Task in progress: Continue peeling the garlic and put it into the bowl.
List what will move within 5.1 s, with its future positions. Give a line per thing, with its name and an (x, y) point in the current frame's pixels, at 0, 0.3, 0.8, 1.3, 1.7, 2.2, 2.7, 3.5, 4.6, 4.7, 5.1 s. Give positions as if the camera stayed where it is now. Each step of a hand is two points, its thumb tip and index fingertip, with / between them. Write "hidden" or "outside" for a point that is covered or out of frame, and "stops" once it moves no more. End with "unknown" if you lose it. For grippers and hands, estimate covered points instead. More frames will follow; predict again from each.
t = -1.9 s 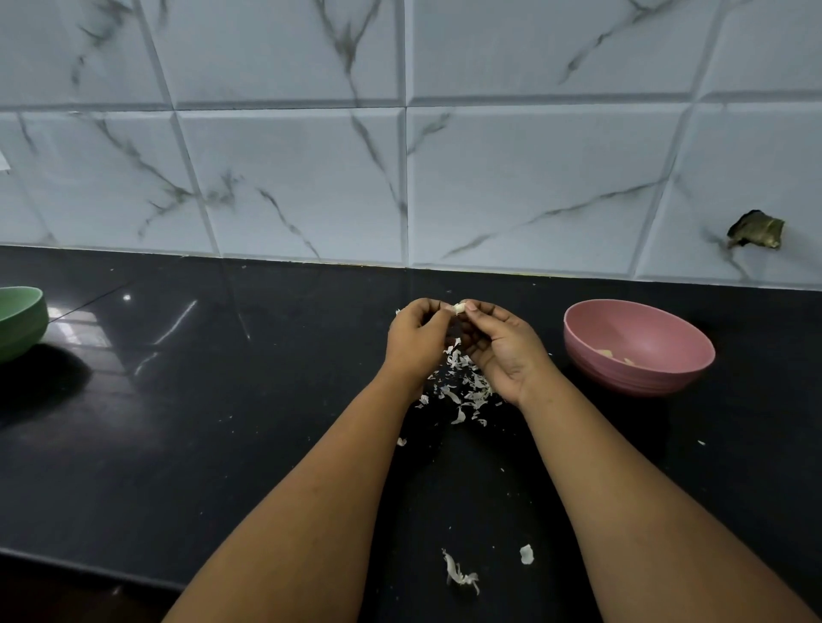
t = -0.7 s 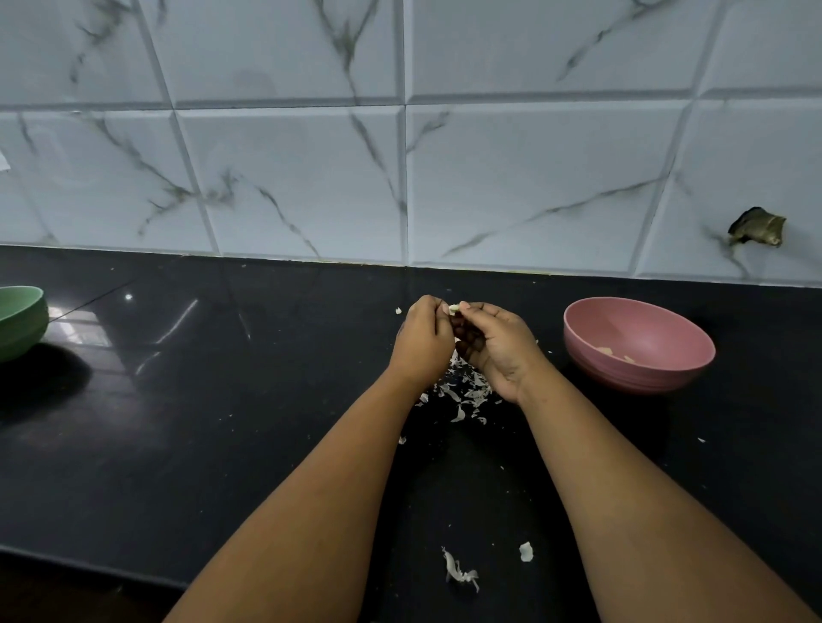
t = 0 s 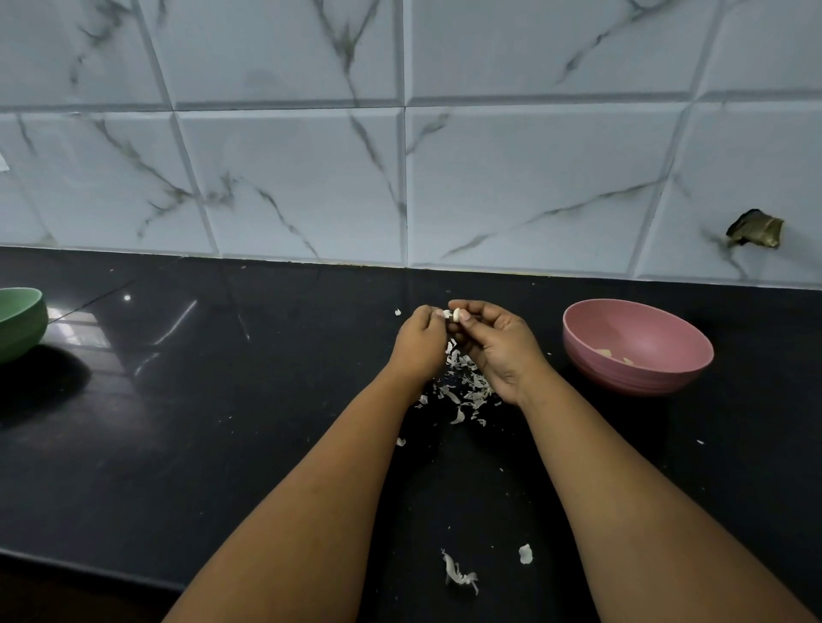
left hand: (439, 313)/(451, 325) (443, 319)/(436, 342) (455, 312)/(449, 315) (454, 316)/(454, 318) (452, 315)/(453, 317) (444, 309)/(451, 315) (439, 309)/(448, 316) (444, 310)/(452, 317) (443, 308)/(447, 311) (441, 308)/(447, 312) (419, 311)/(428, 327)

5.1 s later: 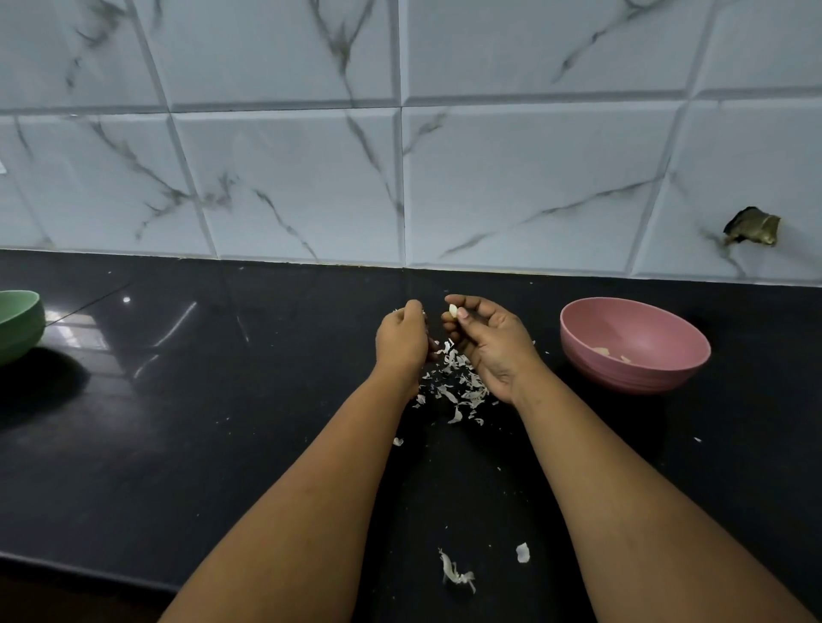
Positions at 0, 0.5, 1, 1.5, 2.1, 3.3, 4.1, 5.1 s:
left hand: (416, 311)/(425, 327) (446, 317)/(444, 303) (449, 314)/(449, 308) (454, 319)/(447, 300) (453, 319)/(448, 305) (453, 319)/(447, 312) (442, 317)/(444, 305) (442, 311)/(444, 296)
right hand: (455, 312)/(446, 302) (456, 308)/(449, 304) (455, 311)/(454, 302) (455, 315)/(455, 308) (452, 311)/(455, 305) (452, 313)/(452, 302) (448, 314)/(445, 302) (485, 299)/(474, 311)

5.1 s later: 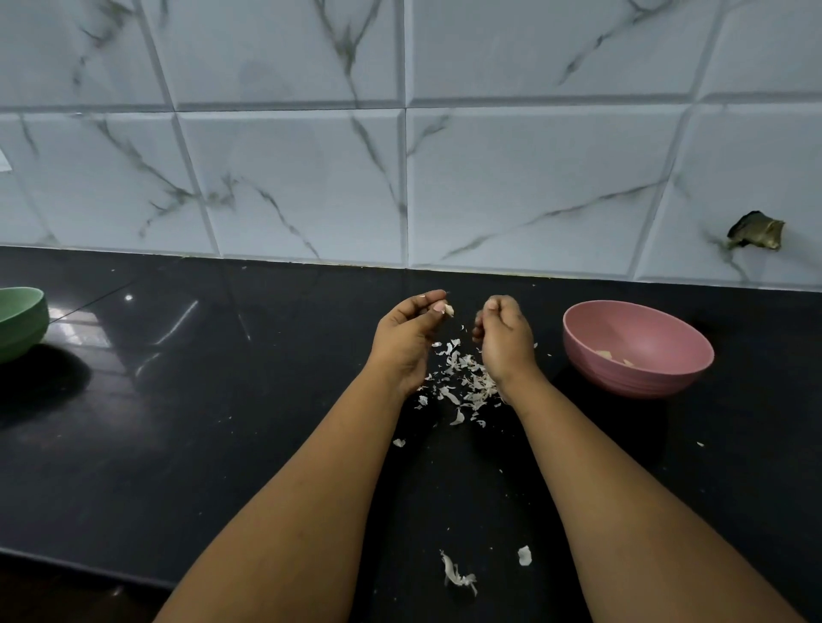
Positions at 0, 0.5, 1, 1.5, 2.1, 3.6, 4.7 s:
right hand: (488, 301)/(477, 313) (454, 310)/(455, 311) (462, 311)/(457, 312) (453, 316)/(452, 321) (456, 311)/(454, 321) (478, 311)/(482, 327) (455, 311)/(458, 312)

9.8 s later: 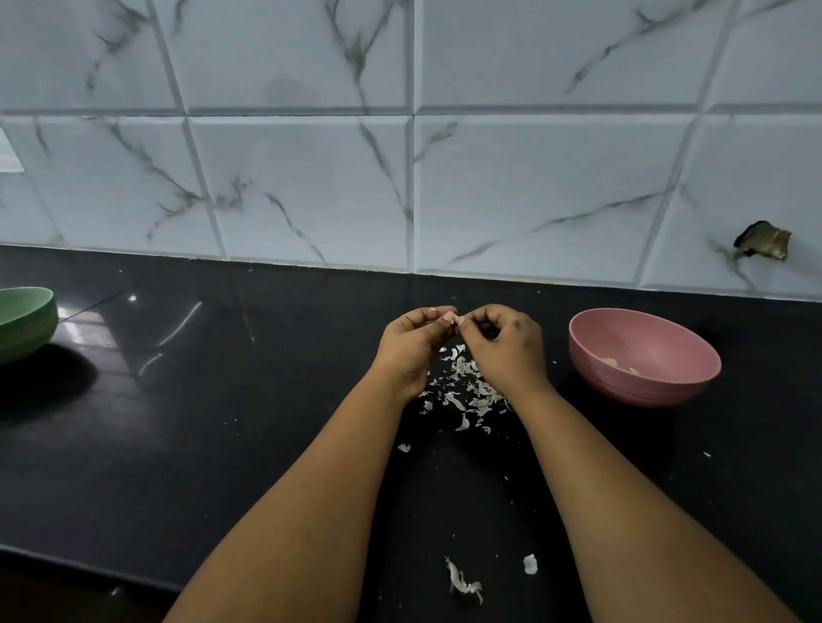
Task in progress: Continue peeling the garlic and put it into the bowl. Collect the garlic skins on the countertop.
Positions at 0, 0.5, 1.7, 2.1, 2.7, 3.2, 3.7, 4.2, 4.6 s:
small white garlic clove: (457, 319) (459, 322) (456, 322) (457, 325) (484, 332) hidden hidden hidden hidden
pile of garlic skins: (466, 388) (466, 388) (466, 388) (466, 388) (466, 388) (466, 388) (466, 388) (466, 388) (455, 371)
long curled garlic skin: (464, 583) (464, 583) (464, 583) (464, 583) (464, 583) (464, 583) (464, 583) (450, 558) hidden
left hand: (453, 319)/(455, 313) (455, 320)/(457, 317) (451, 326)/(455, 313) (444, 329)/(447, 322) (451, 336)/(445, 361) (447, 369)/(474, 348) (415, 344)/(422, 344) (377, 325)/(417, 366) (379, 332)/(386, 339)
right hand: (460, 316)/(463, 325) (460, 321)/(464, 328) (474, 307)/(468, 322) (463, 327)/(453, 315) (478, 325)/(485, 344) (559, 341)/(545, 324) (595, 326)/(577, 310) (401, 539)/(503, 454) (411, 387)/(497, 348)

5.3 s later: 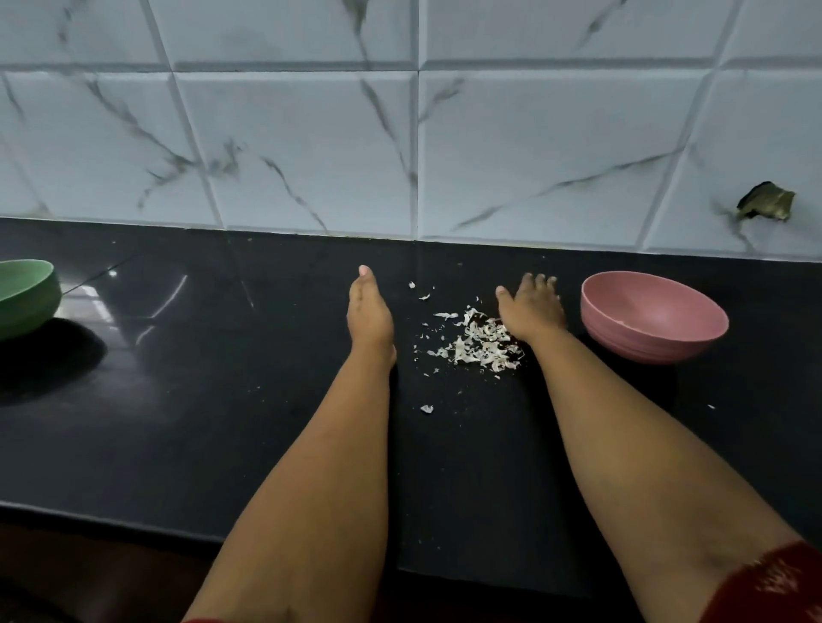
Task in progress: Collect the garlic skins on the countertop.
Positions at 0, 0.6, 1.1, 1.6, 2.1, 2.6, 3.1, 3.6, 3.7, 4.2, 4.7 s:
small white garlic clove: hidden hidden hidden hidden (503, 321) (494, 311) (490, 307) (473, 304) (473, 301) (484, 288) (479, 294)
pile of garlic skins: (482, 342) (447, 341) (479, 349) stops
left hand: (365, 270)/(372, 274) (377, 263)/(400, 279) (387, 265)/(408, 284) (386, 266)/(407, 287) (389, 266)/(409, 286) (387, 264)/(408, 285) (479, 308)/(473, 299) (462, 302)/(465, 297) (464, 301)/(467, 298) (481, 290)/(478, 290) (470, 297)/(475, 300)
right hand: (502, 286)/(529, 275) (463, 343)/(446, 335) (486, 348)/(474, 311) (493, 324)/(491, 322) (518, 301)/(497, 294) (499, 312)/(501, 312) (498, 309)/(486, 304) (497, 304)/(481, 290) (476, 298)/(480, 289) (484, 289)/(482, 288) (483, 300)/(479, 297)

